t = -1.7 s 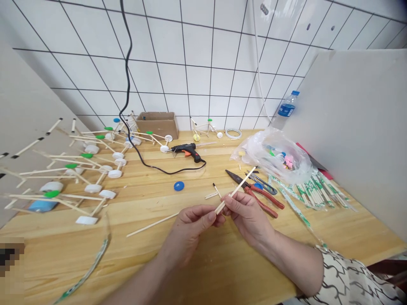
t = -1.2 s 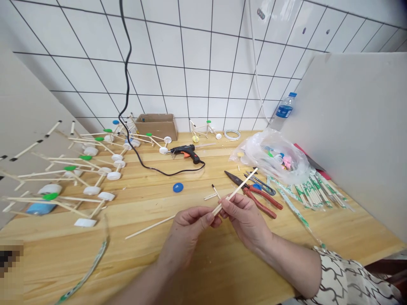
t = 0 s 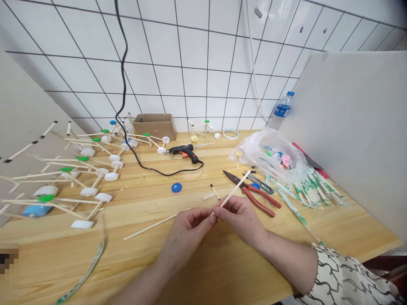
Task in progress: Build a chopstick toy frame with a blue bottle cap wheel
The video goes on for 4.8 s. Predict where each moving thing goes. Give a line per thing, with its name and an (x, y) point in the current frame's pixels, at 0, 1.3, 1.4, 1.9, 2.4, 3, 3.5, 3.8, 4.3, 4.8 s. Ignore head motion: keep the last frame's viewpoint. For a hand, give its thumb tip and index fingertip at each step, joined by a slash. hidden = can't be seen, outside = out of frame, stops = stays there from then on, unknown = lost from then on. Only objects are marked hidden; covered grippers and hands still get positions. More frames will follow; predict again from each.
wooden chopstick: (233, 191) (220, 188) (220, 186) (231, 183) (220, 165) (220, 174) (232, 183) stops
red-handled pliers: (249, 191) (249, 190) (250, 190) (264, 180) (261, 182) (243, 201) (238, 206) stops
left hand: (220, 217)/(222, 219) (212, 212)/(210, 215) (212, 211)/(209, 213) (226, 209)/(221, 210) (219, 191)/(215, 192) (217, 196)/(214, 200) (224, 204)/(220, 210) stops
right hand: (214, 209)/(215, 213) (253, 199)/(254, 202) (255, 197)/(256, 202) (262, 188)/(267, 191) (266, 201)/(256, 190) (252, 226)/(238, 208) (251, 233)/(235, 215) stops

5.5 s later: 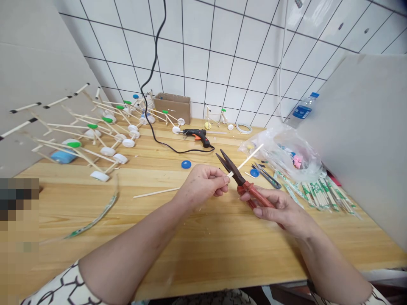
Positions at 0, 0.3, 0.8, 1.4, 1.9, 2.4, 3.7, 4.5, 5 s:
wooden chopstick: (245, 162) (245, 162) (244, 162) (244, 162) (244, 163) (244, 164) (265, 178) (262, 184) (260, 188)
red-handled pliers: (245, 187) (245, 187) (245, 187) (245, 186) (245, 186) (245, 188) (261, 202) (263, 207) (263, 209)
left hand: (232, 179)/(230, 185) (231, 179)/(228, 186) (228, 179)/(227, 185) (228, 179)/(228, 185) (228, 179)/(227, 184) (228, 179)/(227, 185) (249, 193)/(243, 197) (242, 196)/(244, 199) (240, 199)/(243, 201)
right hand: (254, 213)/(242, 199) (253, 213)/(243, 201) (254, 211)/(242, 199) (255, 209)/(241, 196) (254, 210)/(241, 195) (252, 211)/(241, 198) (264, 226)/(256, 210) (279, 240)/(269, 225) (279, 240)/(269, 227)

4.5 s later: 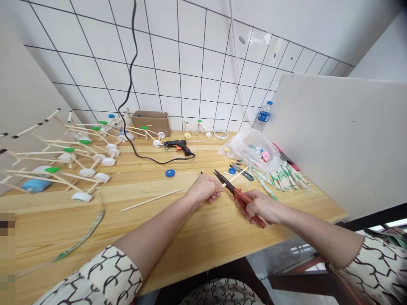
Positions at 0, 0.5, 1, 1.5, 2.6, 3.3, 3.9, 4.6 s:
wooden chopstick: (235, 177) (234, 181) (235, 182) (235, 183) hidden hidden hidden (244, 161)
short wooden stick piece: hidden hidden hidden hidden (224, 184) (221, 200) (217, 197) (217, 193)
left hand: (221, 191)/(222, 192) (220, 193)/(222, 194) (223, 194)/(223, 196) (223, 196)/(223, 198) (229, 188)/(225, 191) (219, 200)/(219, 205) (214, 197)/(213, 203) (215, 193)/(214, 200)

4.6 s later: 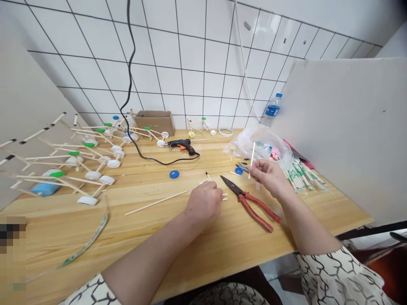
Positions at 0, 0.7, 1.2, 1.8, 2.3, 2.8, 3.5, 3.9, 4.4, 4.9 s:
wooden chopstick: (252, 160) (237, 173) (234, 175) (234, 177) (237, 178) (227, 196) (226, 197) (226, 196) (226, 193) (243, 176)
short wooden stick piece: (223, 195) (222, 176) (225, 182) (227, 183) (227, 183) (221, 208) hidden hidden hidden (232, 187)
left hand: (222, 196)/(220, 202) (226, 177)/(222, 177) (233, 185)/(229, 187) (233, 187)/(228, 189) (232, 186)/(229, 182) (218, 180)/(219, 176) (217, 182)/(221, 178) (218, 182)/(221, 179) (219, 182)/(221, 179) (233, 188)/(234, 191)
right hand: (247, 166)/(253, 173) (229, 182)/(231, 185) (226, 185)/(230, 187) (224, 189)/(230, 189) (226, 185)/(227, 186) (219, 202)/(223, 205) (220, 206)/(221, 208) (221, 204)/(221, 207) (220, 205)/(223, 208) (234, 180)/(236, 181)

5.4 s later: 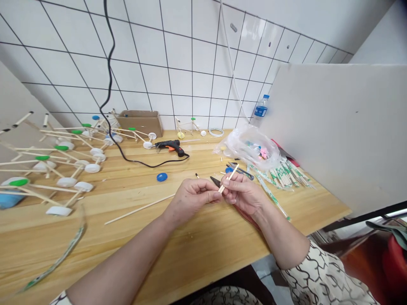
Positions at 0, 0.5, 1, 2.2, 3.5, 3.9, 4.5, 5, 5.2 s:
wooden chopstick: (230, 178) (232, 176) (229, 177) (227, 180) (223, 178) (221, 176) (219, 179) (226, 182) (225, 183)
red-handled pliers: (235, 203) (235, 203) (235, 203) (235, 203) (235, 200) (246, 190) (240, 196) (233, 203) (232, 205)
left hand: (223, 195)/(222, 197) (224, 191)/(223, 198) (222, 192)/(218, 201) (223, 193)/(221, 194) (220, 191)/(217, 193) (218, 190)/(216, 191) (217, 189)/(215, 193) (221, 195)/(218, 200) (220, 196)/(218, 200)
right hand: (222, 183)/(225, 185) (220, 184)/(224, 183) (220, 183)/(221, 183) (215, 188)/(219, 189) (237, 214)/(242, 211) (243, 200)/(253, 211) (248, 213)/(234, 203) (241, 223)/(229, 209) (241, 224)/(229, 210)

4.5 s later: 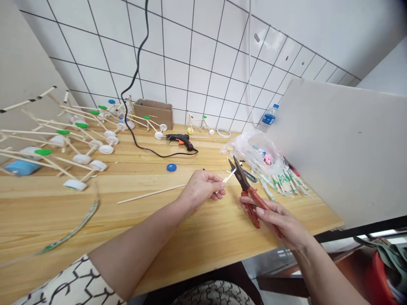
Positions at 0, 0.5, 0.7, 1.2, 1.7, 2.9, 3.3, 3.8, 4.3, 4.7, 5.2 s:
wooden chopstick: (230, 175) (237, 179) (236, 180) (236, 179) (236, 179) (234, 180) (241, 187) hidden hidden hidden hidden
red-handled pliers: (249, 193) (243, 198) (242, 200) (241, 200) (241, 200) (240, 200) (247, 207) (250, 209) (246, 197) (244, 189) (246, 185)
short wooden stick piece: hidden hidden hidden hidden hidden hidden hidden (229, 195) (226, 187) (218, 186) (212, 190)
left hand: (226, 185)/(225, 188) (231, 191)/(228, 194) (230, 191)/(228, 194) (228, 191)/(228, 195) (228, 191)/(227, 194) (227, 191)/(225, 194) (233, 197)/(231, 199) (233, 199)/(229, 200) (232, 193)/(224, 192) (226, 190)/(217, 194) (217, 191)/(213, 196)
right hand: (256, 209)/(242, 200) (249, 217)/(236, 204) (249, 218)/(236, 206) (250, 217)/(235, 207) (250, 217)/(236, 206) (243, 223)/(233, 205) (260, 239)/(249, 223) (257, 235)/(252, 223) (245, 207)/(250, 205) (239, 193)/(246, 190) (212, 186)/(212, 191)

